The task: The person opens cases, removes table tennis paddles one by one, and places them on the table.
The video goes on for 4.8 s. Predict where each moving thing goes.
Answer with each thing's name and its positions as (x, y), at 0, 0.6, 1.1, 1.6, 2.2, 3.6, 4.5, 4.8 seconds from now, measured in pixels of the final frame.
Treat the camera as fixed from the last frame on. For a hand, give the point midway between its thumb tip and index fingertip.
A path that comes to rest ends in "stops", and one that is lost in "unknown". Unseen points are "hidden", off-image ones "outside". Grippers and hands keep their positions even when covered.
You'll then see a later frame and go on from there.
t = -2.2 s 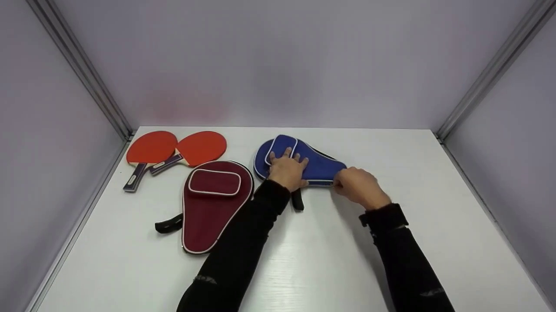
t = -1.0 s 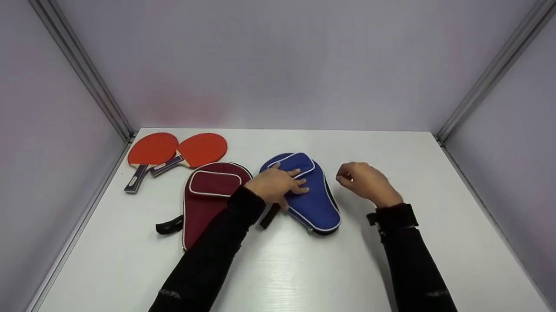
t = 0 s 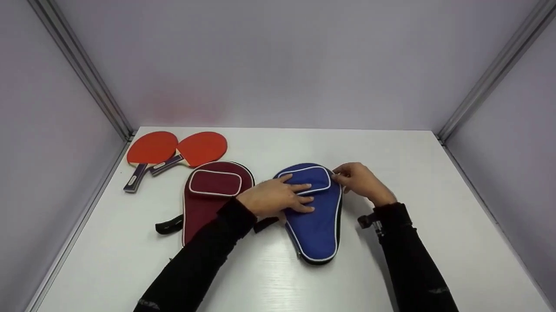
blue zippered paddle case: (312, 210) (314, 199) (311, 195) (309, 193) (298, 197) (282, 208) stops
left hand: (300, 215) (308, 203) (322, 227) (317, 222) (305, 218) (270, 206) (270, 209) unknown
right hand: (331, 176) (338, 161) (336, 156) (334, 158) (341, 176) (338, 178) (321, 188) (314, 209)

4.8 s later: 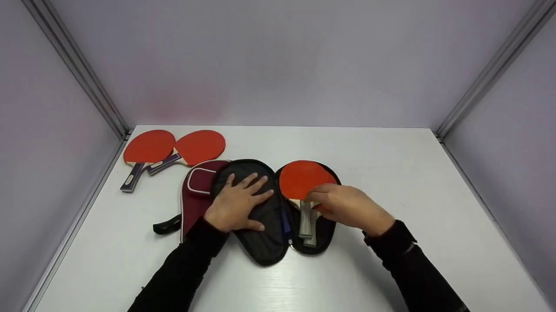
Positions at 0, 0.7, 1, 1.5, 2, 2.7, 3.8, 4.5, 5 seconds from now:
red paddle with gray handle: (304, 190) (306, 188) (307, 187) (310, 179) (321, 168) (344, 145) (397, 143) (407, 142) (401, 142)
right hand: (313, 207) (308, 221) (311, 218) (320, 203) (339, 174) (374, 151) (421, 150) (423, 150) (408, 162)

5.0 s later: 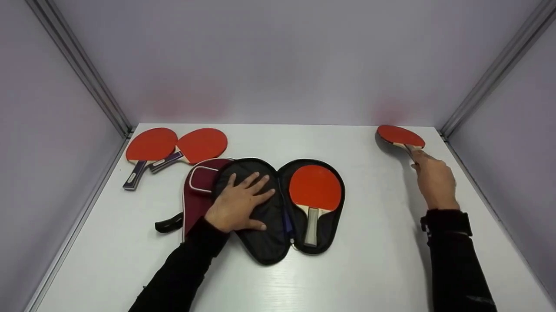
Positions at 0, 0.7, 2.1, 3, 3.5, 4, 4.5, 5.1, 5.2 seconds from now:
red paddle with gray handle: (314, 196) (314, 196) (314, 196) (314, 196) (313, 196) (314, 195) (315, 190) (318, 177) (318, 175)
right hand: (410, 161) (409, 171) (364, 167) (318, 217) (310, 236) (311, 236) (310, 226) (320, 195) (322, 191)

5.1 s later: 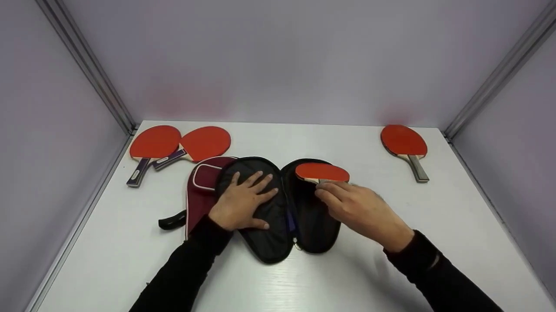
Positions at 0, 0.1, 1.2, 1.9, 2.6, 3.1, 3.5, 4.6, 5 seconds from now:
red paddle with gray handle: (323, 176) (324, 174) (342, 149) (352, 147) (357, 143) (360, 142) stops
right hand: (323, 194) (326, 190) (363, 153) (372, 153) (366, 159) (373, 163) (378, 168) (339, 186) (337, 199)

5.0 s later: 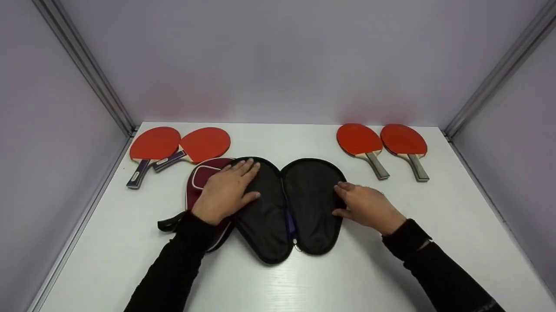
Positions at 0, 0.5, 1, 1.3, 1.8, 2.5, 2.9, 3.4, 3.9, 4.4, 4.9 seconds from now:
blue zippered paddle case: (284, 208) (285, 207) (286, 208) (291, 208) (298, 207) (301, 210) (301, 210) (301, 210) (301, 210) (308, 206) (310, 205)
left hand: (259, 179) (230, 168) (240, 161) (251, 154) (262, 153) (280, 183) (282, 186) stops
right hand: (336, 199) (338, 204) (338, 204) (337, 204) (337, 204) (330, 210) (326, 197) (320, 199) (311, 229) (320, 220) (319, 235)

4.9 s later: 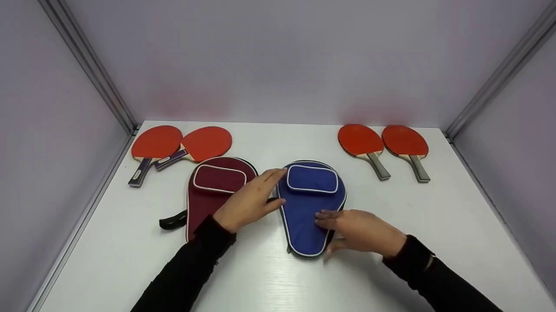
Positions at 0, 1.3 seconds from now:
blue zippered paddle case: (311, 205) (312, 156)
left hand: (286, 184) (259, 168)
right hand: (320, 235) (319, 187)

